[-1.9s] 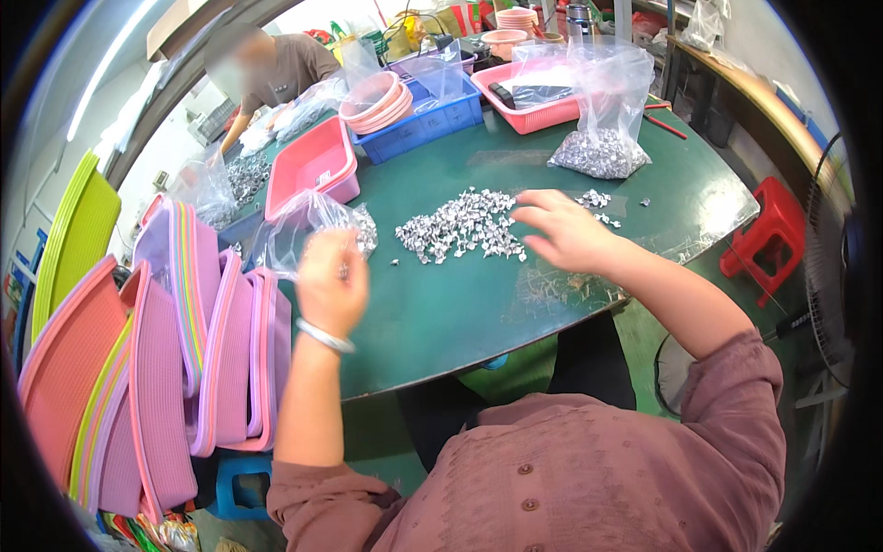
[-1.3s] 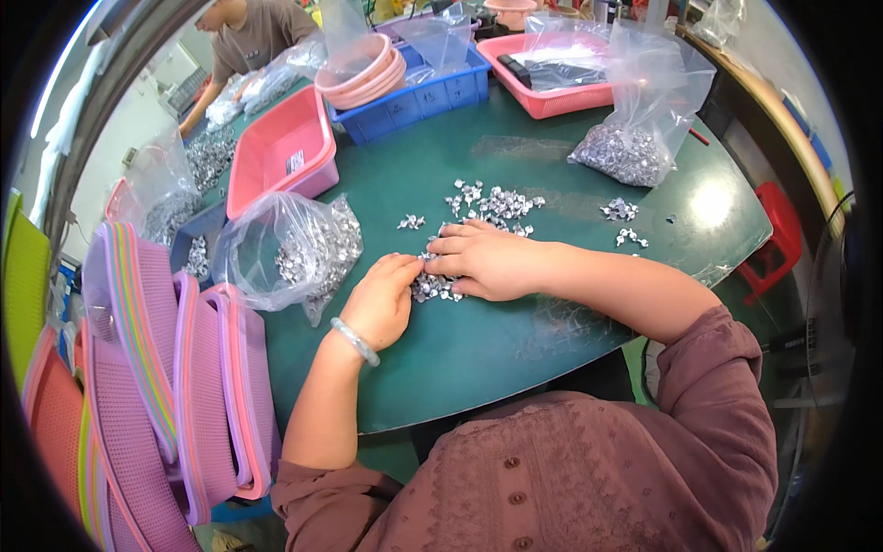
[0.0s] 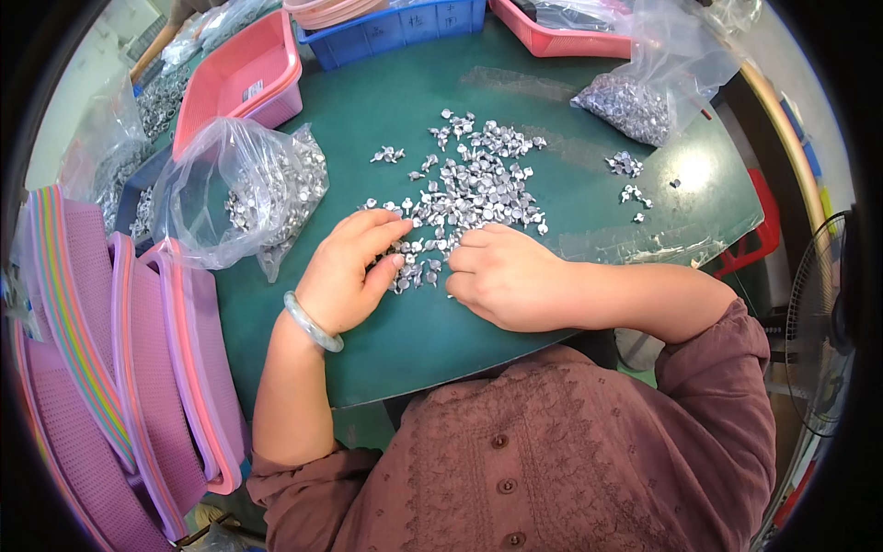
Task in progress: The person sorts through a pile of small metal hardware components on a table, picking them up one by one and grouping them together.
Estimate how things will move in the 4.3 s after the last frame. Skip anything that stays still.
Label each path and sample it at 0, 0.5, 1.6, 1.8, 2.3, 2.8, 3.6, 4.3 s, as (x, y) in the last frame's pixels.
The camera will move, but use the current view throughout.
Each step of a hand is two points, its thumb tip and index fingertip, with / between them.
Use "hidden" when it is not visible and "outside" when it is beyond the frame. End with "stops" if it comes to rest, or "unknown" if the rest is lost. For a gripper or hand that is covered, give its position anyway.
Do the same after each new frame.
small silver metal part: hidden (459, 301) (473, 323) stops
small silver metal part: hidden hidden hidden hidden (439, 311) (440, 307) (443, 321) (446, 333)
left hand: (390, 261)/(408, 225) (382, 250)/(400, 215) (382, 250)/(395, 213) (381, 249)/(393, 211) (388, 249)/(394, 212) (378, 247)/(388, 210) (380, 247)/(388, 211) unknown
right hand: (464, 300)/(468, 292) (474, 305)/(471, 294) (487, 294)/(485, 287) (450, 293)/(447, 279) (462, 306)/(459, 300) (455, 308)/(462, 298) (465, 316)/(464, 308) (482, 306)/(468, 299)

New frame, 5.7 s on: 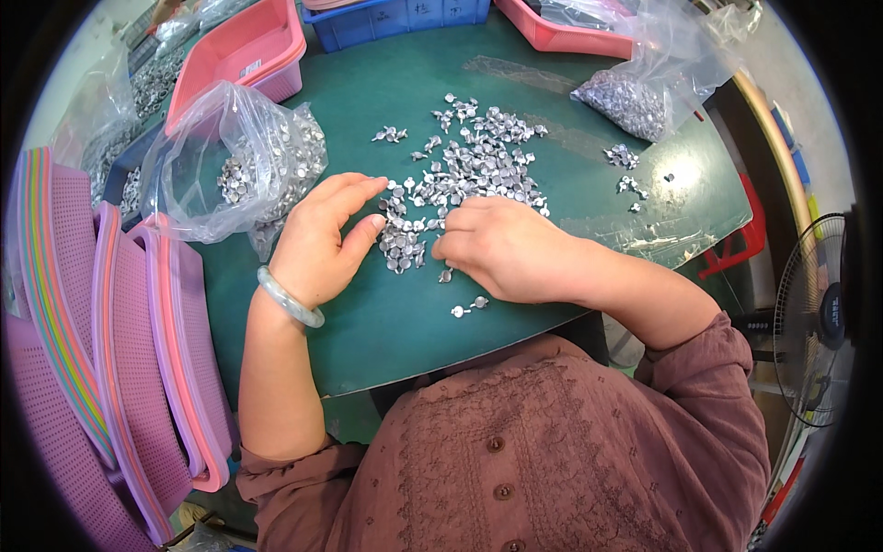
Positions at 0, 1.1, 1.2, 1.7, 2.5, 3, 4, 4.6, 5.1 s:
small silver metal part: (446, 275) (448, 294) (448, 294) (455, 309) stops
small silver metal part: hidden hidden hidden hidden hidden (434, 282) (434, 286) (447, 304) (447, 304)
right hand: (454, 272)/(444, 261) (474, 291)/(451, 281) (473, 292)/(450, 283) (485, 280)/(481, 276) (433, 263)/(427, 256) (438, 280)/(439, 277) (446, 287)/(451, 282) (473, 278)/(463, 271) (447, 261)/(428, 252)

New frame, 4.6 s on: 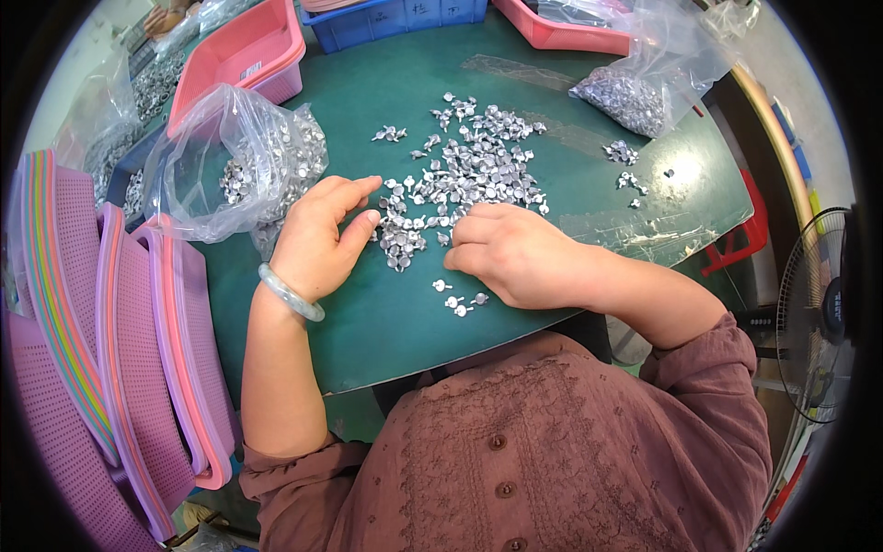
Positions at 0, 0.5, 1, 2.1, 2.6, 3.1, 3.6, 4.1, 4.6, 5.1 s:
small silver metal part: hidden hidden hidden hidden hidden hidden (449, 259) (498, 254) (593, 172) hidden
left hand: (371, 217)/(377, 186) (378, 229)/(376, 207) (390, 247)/(386, 189) (383, 235)/(381, 195) (381, 229)/(380, 195) (384, 232)/(380, 199) (385, 232)/(381, 197) (369, 228)/(373, 195) (407, 232)/(422, 215) (413, 248)/(424, 228)
right hand: (473, 275)/(463, 268) (447, 259)/(429, 250) (451, 267)/(444, 267) (450, 271)/(443, 265) (471, 269)/(461, 267) (449, 269)/(447, 254) (461, 264)/(458, 256) (516, 261)/(511, 251) (598, 187)/(598, 182) (484, 266)/(475, 258)

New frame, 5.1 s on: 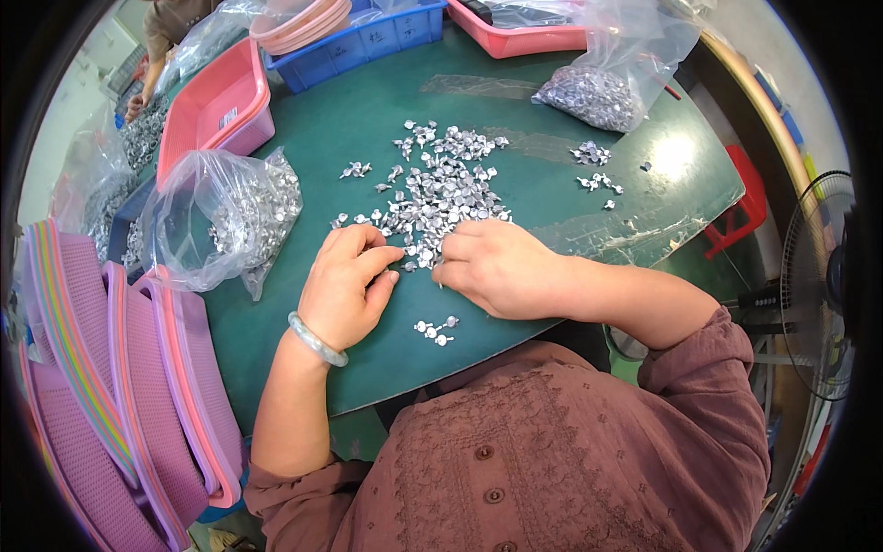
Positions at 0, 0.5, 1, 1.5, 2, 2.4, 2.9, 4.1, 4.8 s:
left hand: (388, 276)/(396, 258) (400, 279)/(407, 269) (383, 261)/(389, 253) (393, 302)/(421, 290) (388, 279)/(412, 265) (400, 278)/(405, 272) (391, 291)/(400, 276) (387, 322)/(422, 316) (378, 305)/(407, 299)
right hand: (458, 288)/(449, 280) (460, 296)/(460, 290) (452, 284)/(455, 278) (451, 266)/(432, 254) (451, 273)/(440, 262) (452, 278)/(454, 271) (437, 285)/(434, 275) (445, 295)/(447, 289) (455, 257)/(445, 256)

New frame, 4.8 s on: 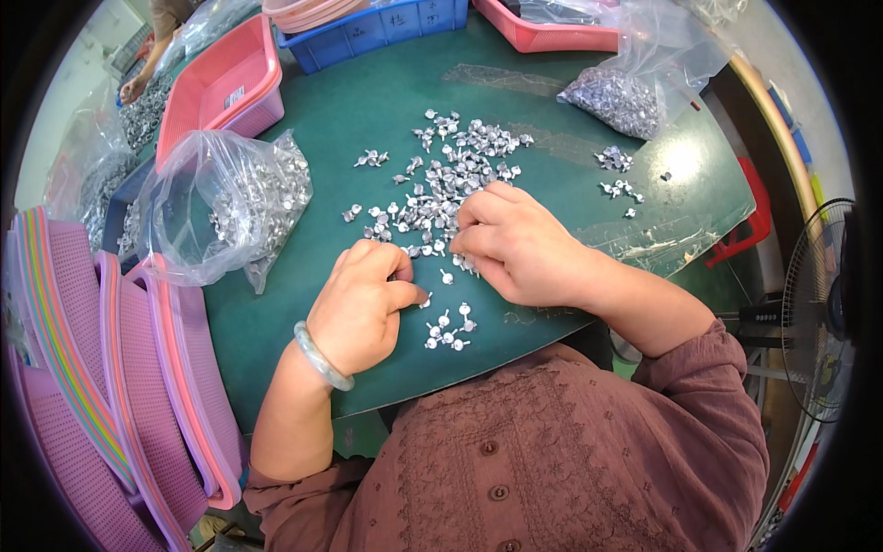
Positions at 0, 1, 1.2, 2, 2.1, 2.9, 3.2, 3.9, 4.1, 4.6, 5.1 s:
left hand: (390, 304)/(420, 299) (404, 307)/(439, 302) (406, 305)/(441, 297) (425, 288)/(449, 276) (435, 283)/(448, 271) (424, 259)/(444, 268) (420, 260)/(438, 274) (434, 271)/(437, 280) (434, 270)/(432, 277) (427, 267)/(433, 277) (405, 257)/(419, 281)
right hand: (474, 258)/(463, 256) (501, 270)/(476, 265) (498, 276)/(480, 270) (486, 279)/(487, 273) (483, 280)/(485, 273) (445, 256)/(432, 249) (445, 261)/(429, 251) (452, 268)/(434, 257) (453, 268)/(435, 255) (450, 266)/(436, 259) (434, 268)/(414, 257)

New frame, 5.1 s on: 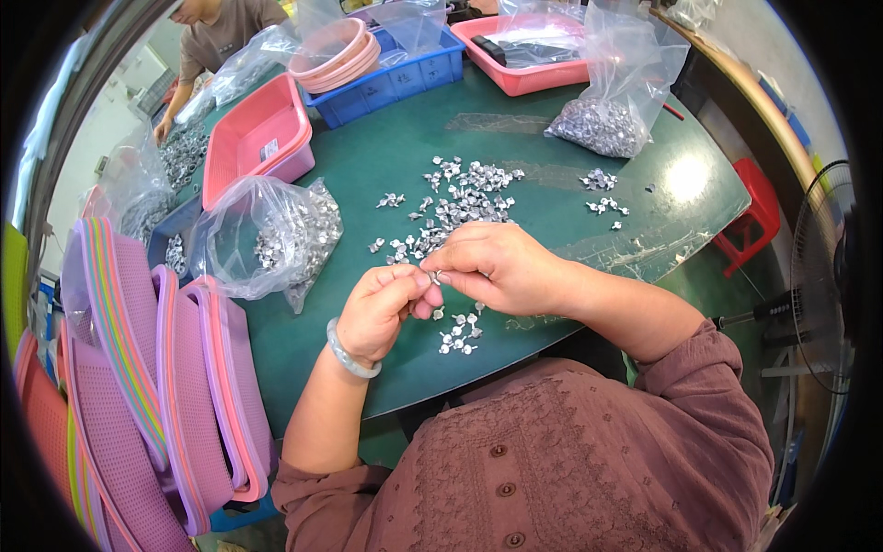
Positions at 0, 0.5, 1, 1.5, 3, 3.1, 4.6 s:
left hand: (419, 277)/(431, 296) (422, 274)/(436, 294) (422, 283)/(437, 295) (439, 286)/(445, 296) (465, 315)/(476, 300) (465, 315)/(476, 300) (444, 296)/(462, 278)
right hand: (442, 281)/(425, 274) (441, 281)/(427, 273) (442, 283)/(430, 275) (452, 280)/(444, 276) (514, 293)/(505, 285) (514, 293)/(505, 285) (505, 300)/(493, 290)

